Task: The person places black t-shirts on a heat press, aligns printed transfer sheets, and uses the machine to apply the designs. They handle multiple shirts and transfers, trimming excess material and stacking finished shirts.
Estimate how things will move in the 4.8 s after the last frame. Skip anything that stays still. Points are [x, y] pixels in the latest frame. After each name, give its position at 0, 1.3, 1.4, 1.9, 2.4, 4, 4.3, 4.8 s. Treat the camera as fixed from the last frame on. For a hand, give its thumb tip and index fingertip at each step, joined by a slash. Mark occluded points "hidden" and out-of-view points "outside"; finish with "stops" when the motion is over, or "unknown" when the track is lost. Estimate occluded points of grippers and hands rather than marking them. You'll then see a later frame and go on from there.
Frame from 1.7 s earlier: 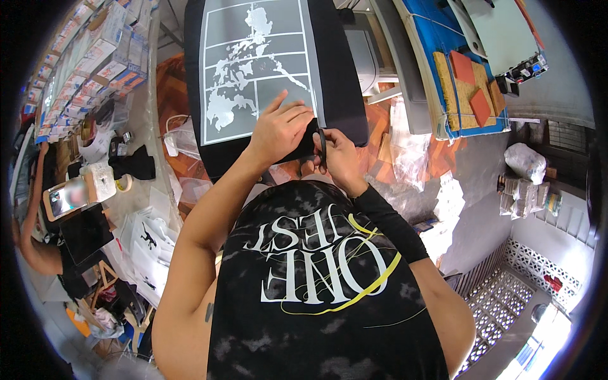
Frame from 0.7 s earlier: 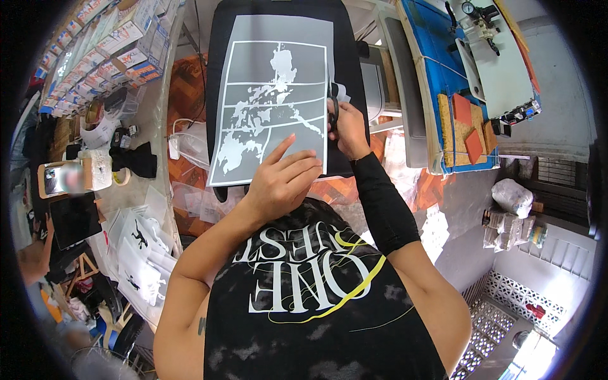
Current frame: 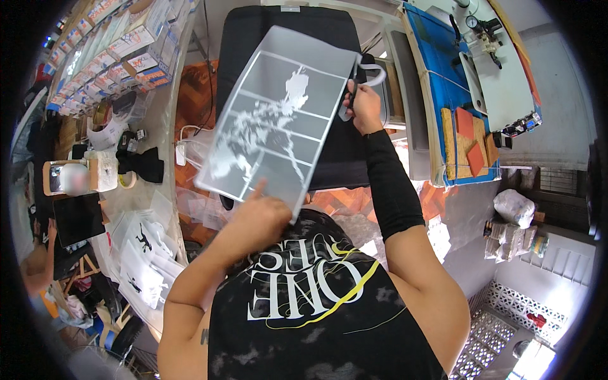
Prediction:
white map transfer sheet: [275, 122] hidden hidden [283, 101] [281, 108] [294, 83] [297, 83] [297, 94]
black-handled scissors: [354, 84] [337, 179] [337, 179] [337, 182] [340, 154] [332, 183] [334, 171] [341, 146]
right hand: [350, 81]/[348, 87] [334, 181]/[331, 175] [334, 180]/[331, 175] [333, 182]/[331, 179] [337, 153]/[334, 159] [328, 184]/[327, 180] [330, 170]/[328, 168] [340, 144]/[333, 144]

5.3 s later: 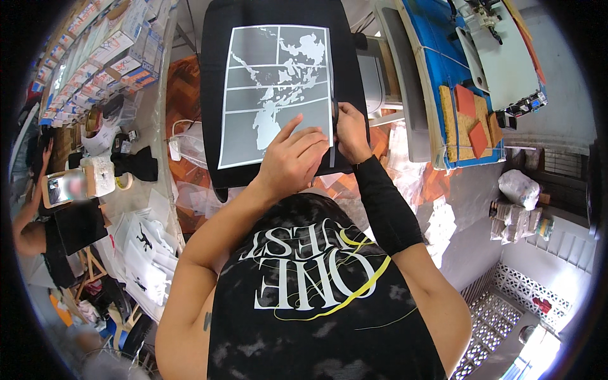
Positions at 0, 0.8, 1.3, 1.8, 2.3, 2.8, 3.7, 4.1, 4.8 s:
white map transfer sheet: [277, 93] [279, 117] [281, 100] [278, 97] [279, 75] stops
black-handled scissors: [334, 108] [340, 74] [423, 140] [546, 82] hidden hidden hidden hidden hidden
left hand: [319, 151]/[325, 145] [268, 187]/[276, 179] [306, 11]/[312, 9] [252, 119]/[250, 100] [267, 113]/[260, 85] [245, 141]/[242, 118] [244, 146]/[240, 123] stops
right hand: [333, 106]/[326, 108] [338, 77]/[336, 79] [420, 150]/[426, 128] [548, 79]/[548, 73] [434, 62]/[436, 51] [328, 127]/[332, 107] [331, 134]/[334, 115] stops

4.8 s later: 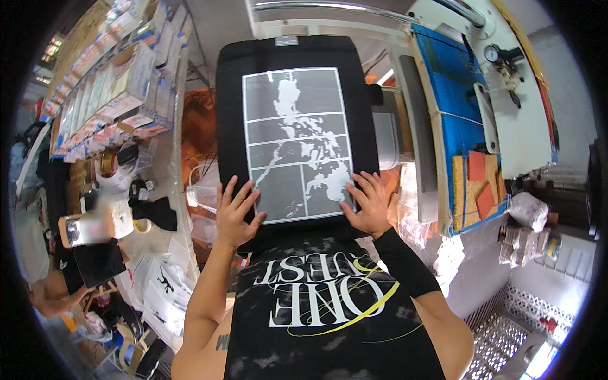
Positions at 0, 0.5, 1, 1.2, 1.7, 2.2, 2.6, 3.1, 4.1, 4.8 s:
left hand: [262, 214]/[258, 193] [256, 194]/[250, 183] [200, 103]/[224, 98] [180, 99]/[193, 91] [171, 110]/[180, 103] [184, 101]/[194, 98] [259, 196]/[257, 179] [261, 196]/[257, 178] [182, 99]/[191, 92] [218, 184]/[232, 186]
right hand: [345, 204]/[349, 186] [355, 180]/[360, 174] [392, 92]/[377, 90] [399, 80]/[387, 78] [405, 80]/[396, 74] [399, 78]/[390, 78] [346, 189]/[348, 172] [341, 192]/[344, 174] [407, 75]/[395, 72] [381, 166]/[370, 167]

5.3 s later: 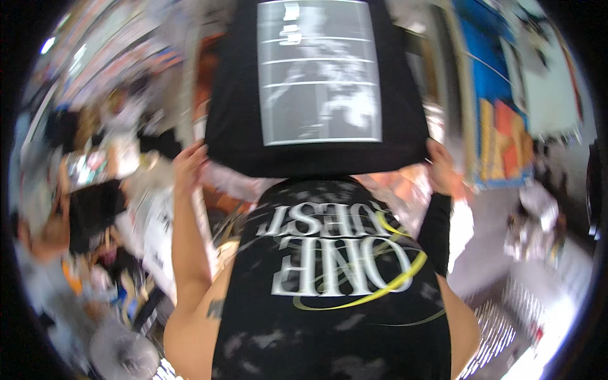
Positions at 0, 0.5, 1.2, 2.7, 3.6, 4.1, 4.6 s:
pickleball transfer film: hidden hidden hidden [298, 354] [304, 353] [277, 333] [231, 325]
left hand: [202, 148]/[205, 142] [245, 146]/[241, 131] [274, 150]/[273, 137] [320, 295]/[319, 293] [339, 328]/[343, 335] [340, 327]/[344, 333] [319, 345]/[319, 351]
right hand: [430, 142]/[424, 140] [477, 135]/[481, 134] [512, 111]/[519, 127] [251, 313]/[248, 311] [331, 337]/[332, 340] [266, 348]/[260, 349] [208, 334]/[206, 334]

